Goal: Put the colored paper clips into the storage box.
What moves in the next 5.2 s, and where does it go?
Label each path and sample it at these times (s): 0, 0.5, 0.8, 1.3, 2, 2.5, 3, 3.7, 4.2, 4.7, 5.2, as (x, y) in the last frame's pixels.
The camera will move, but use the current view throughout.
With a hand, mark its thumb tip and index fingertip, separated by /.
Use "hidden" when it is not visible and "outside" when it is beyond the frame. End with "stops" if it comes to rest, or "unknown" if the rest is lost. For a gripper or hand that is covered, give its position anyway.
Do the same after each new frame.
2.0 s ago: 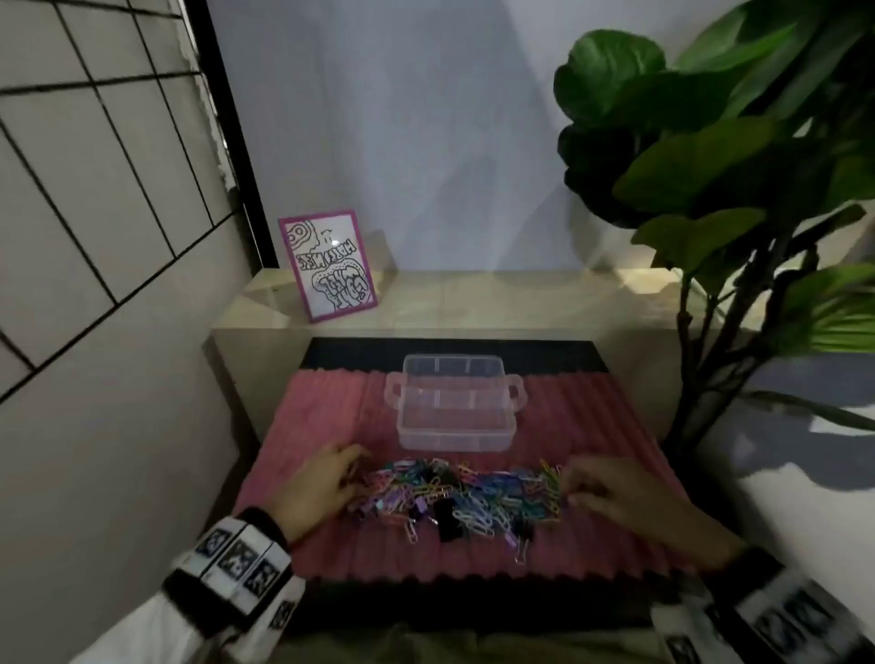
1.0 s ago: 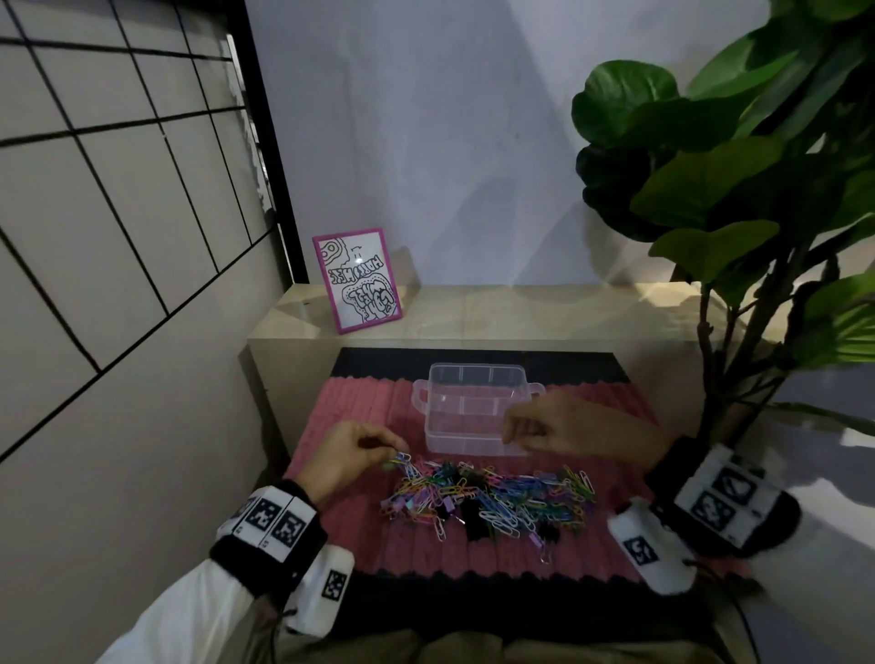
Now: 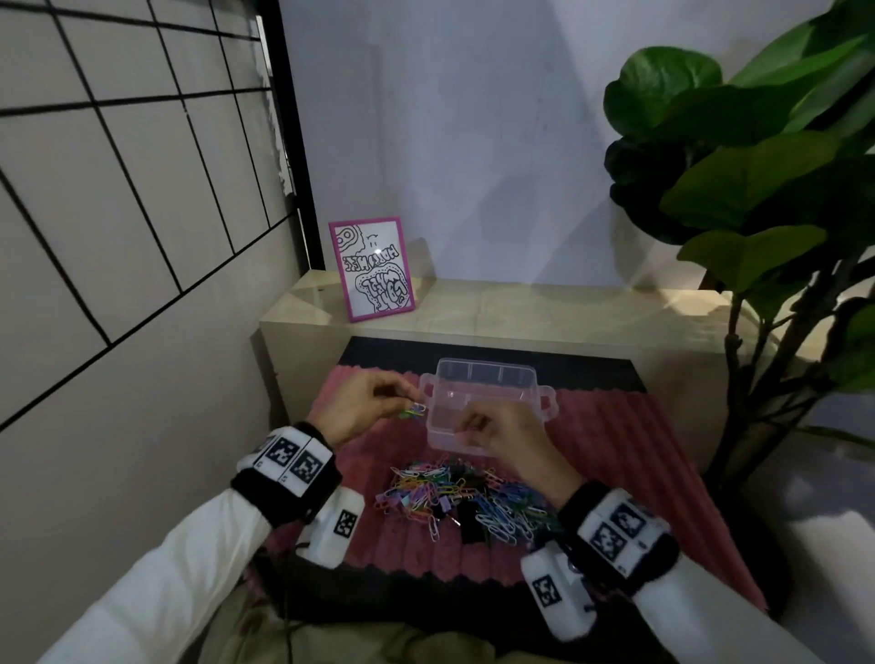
pale pink paper clip: hidden (520, 432) (481, 404) hidden hidden hidden hidden hidden hidden hidden hidden
orange paper clip: hidden hidden hidden hidden (397, 450) (390, 427) (465, 400) hidden hidden hidden hidden
teal paper clip: hidden hidden hidden hidden hidden hidden hidden (466, 422) (459, 400) hidden hidden
left hand: (411, 405)/(419, 400) (449, 391)/(468, 379) (387, 418)/(401, 417) (411, 480)/(413, 447) (392, 455)/(401, 445) (388, 431)/(398, 422) (453, 401)/(468, 395) (382, 414)/(402, 408) (401, 433)/(415, 430) (420, 379)/(434, 362) (428, 436)/(441, 383)
right hand: (463, 436)/(457, 430) (516, 420)/(515, 413) (475, 393)/(469, 387) (424, 459)/(412, 450) (459, 436)/(452, 435) (433, 460)/(415, 449) (446, 462)/(438, 460) (473, 430)/(467, 422) (467, 405)/(458, 400) (446, 419)/(435, 431) (482, 395)/(447, 377)

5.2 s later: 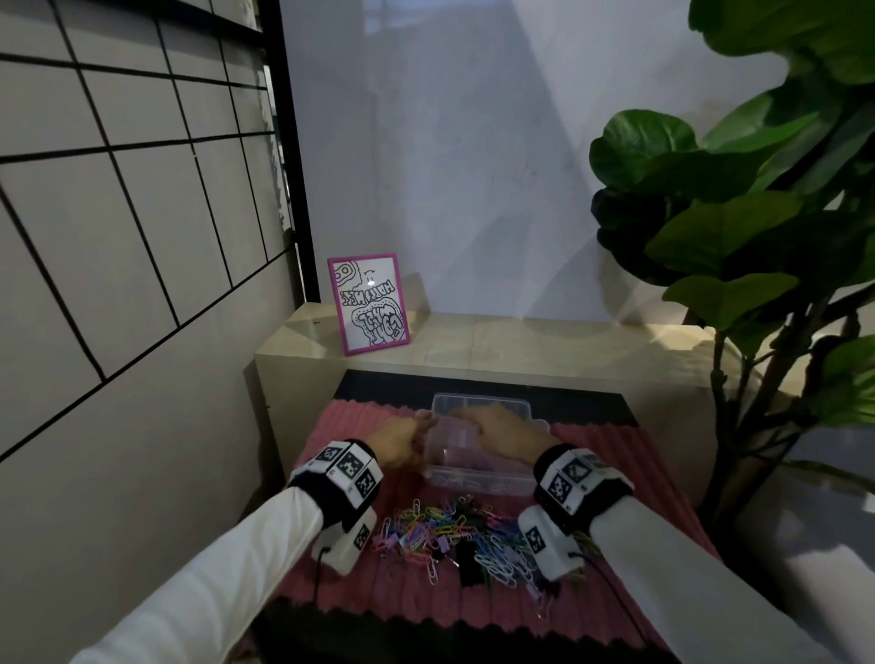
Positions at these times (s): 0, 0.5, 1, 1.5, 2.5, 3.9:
left hand: (426, 472)/(437, 418) (429, 474)/(439, 424) (431, 475)/(437, 426) (401, 482)/(413, 456) (402, 523)/(409, 499) (409, 491)/(416, 479)
right hand: (479, 430)/(444, 412) (554, 475)/(545, 465) (537, 431)/(527, 430) (497, 469)/(479, 462) (447, 487)/(444, 484) (482, 428)/(469, 426)

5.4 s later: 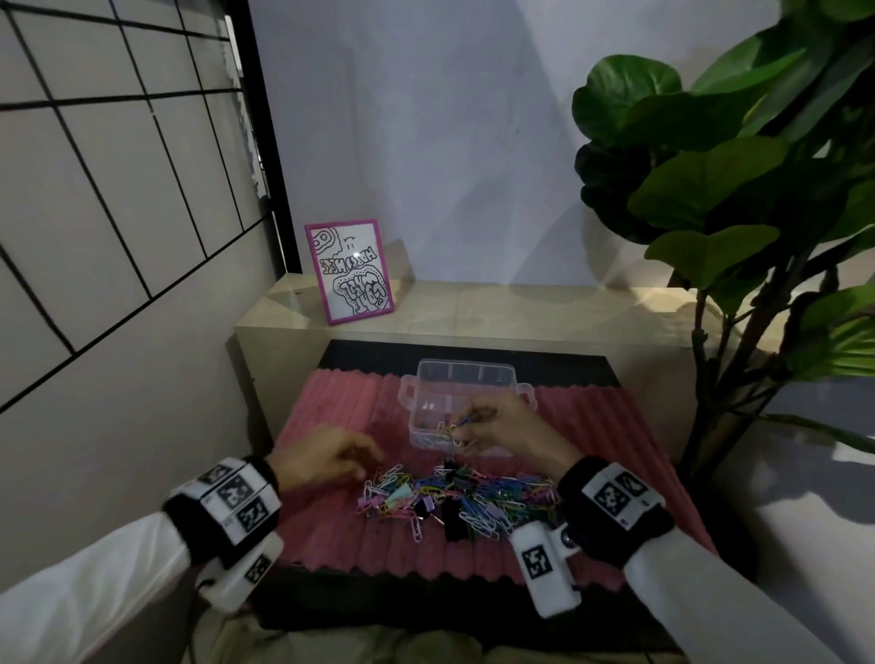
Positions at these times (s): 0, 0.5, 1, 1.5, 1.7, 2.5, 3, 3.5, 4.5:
yellow and blue paper clips: (451, 429) (457, 391) hidden hidden hidden hidden hidden hidden hidden
linked white paper clips: hidden hidden (370, 473) (371, 441) (376, 445) hidden hidden hidden hidden
pale pink paper clip: hidden hidden hidden hidden (436, 457) (506, 422) (445, 425) (454, 406) hidden
left hand: (364, 472)/(385, 456) (385, 482)/(394, 472) (373, 461)/(382, 461) (377, 445)/(380, 432) (389, 448)/(389, 438) (430, 405)/(448, 399) (399, 432)/(412, 427) (360, 469)/(380, 458) (397, 485)/(404, 475)
right hand: (455, 436)/(454, 428) (458, 392)/(455, 388) (429, 411)/(419, 411) (417, 472)/(412, 475) (441, 457)/(439, 454) (506, 429)/(511, 429) (445, 430)/(453, 428) (457, 408)/(465, 405) (440, 462)/(434, 466)

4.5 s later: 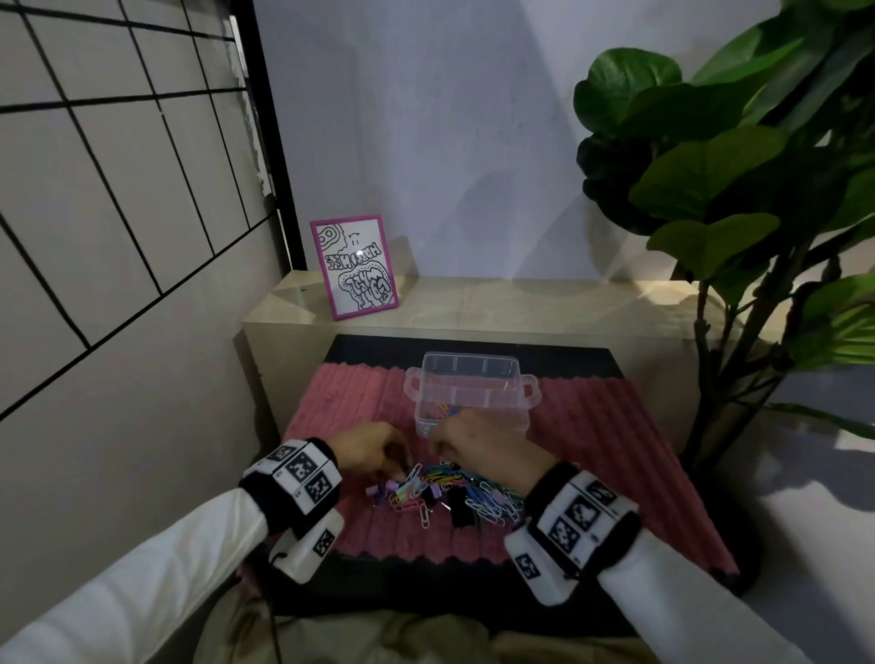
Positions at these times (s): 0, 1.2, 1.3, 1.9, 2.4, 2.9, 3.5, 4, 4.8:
yellow paper clip: hidden (466, 433) (475, 435) (449, 385) hidden hidden hidden hidden hidden
pink and white paper clips: hidden hidden hidden hidden hidden (395, 451) (406, 422) (441, 395) hidden
left hand: (404, 474)/(410, 465) (416, 386)/(429, 373) (420, 390)/(438, 378) (363, 419)/(381, 417) (382, 484)/(398, 470) (390, 457)/(400, 444) (402, 426)/(411, 416) (436, 395)/(445, 384) (403, 471)/(408, 453)
right hand: (446, 450)/(440, 454) (466, 446)/(466, 440) (476, 448)/(476, 441) (460, 387)/(450, 379) (436, 468)/(418, 463) (441, 451)/(435, 447) (459, 409)/(443, 401) (460, 454)/(450, 457) (434, 473)/(428, 471)

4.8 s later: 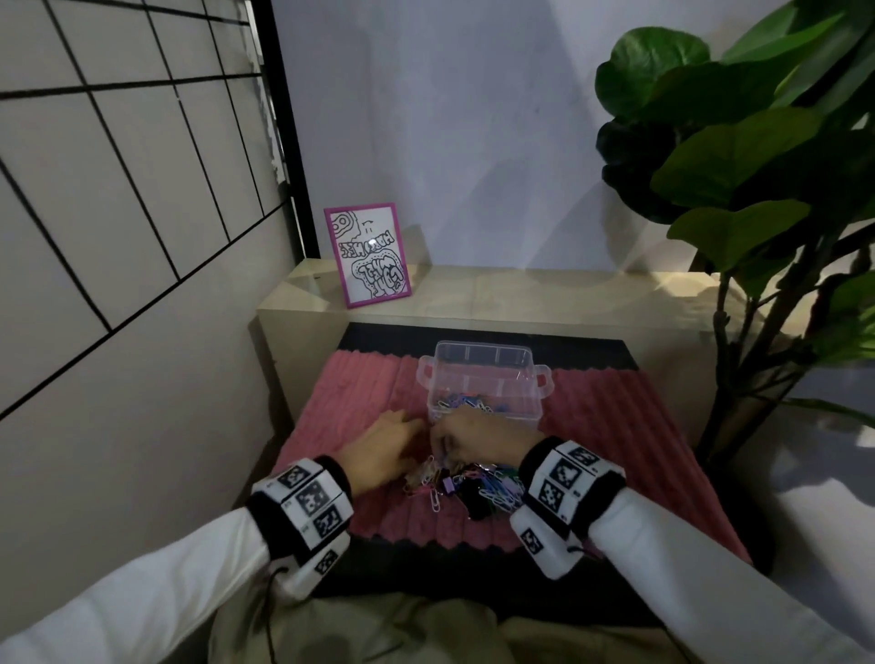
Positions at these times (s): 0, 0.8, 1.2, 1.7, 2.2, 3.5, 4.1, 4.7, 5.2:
orange paper clip: hidden hidden hidden (461, 431) (474, 370) hidden hidden hidden hidden
pink paper clip: hidden hidden hidden hidden hidden (418, 438) (449, 385) hidden hidden
pale pink paper clip: hidden hidden hidden hidden hidden (478, 439) (493, 398) hidden hidden
left hand: (416, 457)/(421, 440) (418, 438)/(426, 435) (433, 376)/(438, 372) (446, 382)/(466, 375) (419, 431)/(432, 432) (408, 444)/(416, 444) (447, 383)/(454, 379) (397, 458)/(416, 445) (405, 457)/(410, 440)
right hand: (446, 460)/(440, 458) (481, 389)/(463, 377) (454, 446)/(456, 451) (464, 426)/(460, 425) (477, 366)/(470, 364) (465, 427)/(462, 422) (485, 388)/(481, 383) (448, 423)/(435, 418) (449, 472)/(445, 458)

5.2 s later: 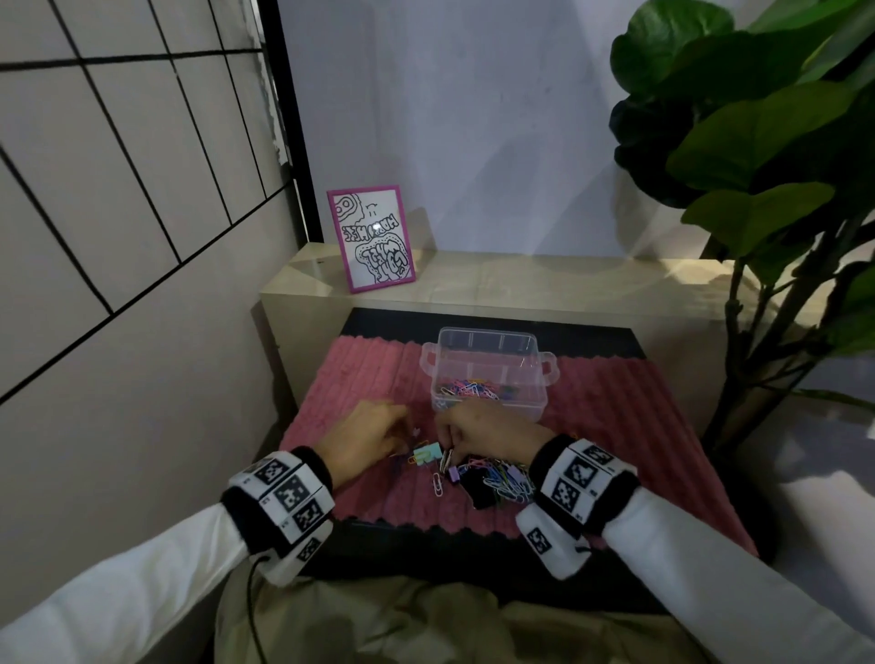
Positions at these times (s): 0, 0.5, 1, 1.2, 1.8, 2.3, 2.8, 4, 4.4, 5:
small bunch of yellow paper clips: hidden (425, 446) (396, 409) (393, 428) (395, 416) (429, 354) hidden hidden hidden hidden
white paper clip: (437, 483) (437, 483) (437, 483) (437, 483) (437, 483) (437, 483) (447, 463) hidden hidden hidden
small purple binder clip: hidden hidden (396, 449) (396, 449) (396, 449) (396, 449) (396, 449) (396, 449) (394, 442) (391, 431)
left hand: (408, 444)/(413, 427) (424, 447)/(424, 442) (397, 418)/(399, 412) (389, 433)/(396, 432) (391, 424)/(401, 414) (426, 360)/(435, 353) (451, 376)/(474, 367) (378, 426)/(389, 406) (398, 447)/(402, 435) (383, 429)/(391, 421)
right hand: (452, 459)/(448, 445) (469, 415)/(460, 413) (452, 457)/(440, 461) (450, 459)/(442, 456) (495, 352)/(481, 357) (439, 486)/(444, 459) (446, 478)/(437, 459) (477, 363)/(461, 363) (478, 424)/(473, 427) (479, 430)/(478, 425)

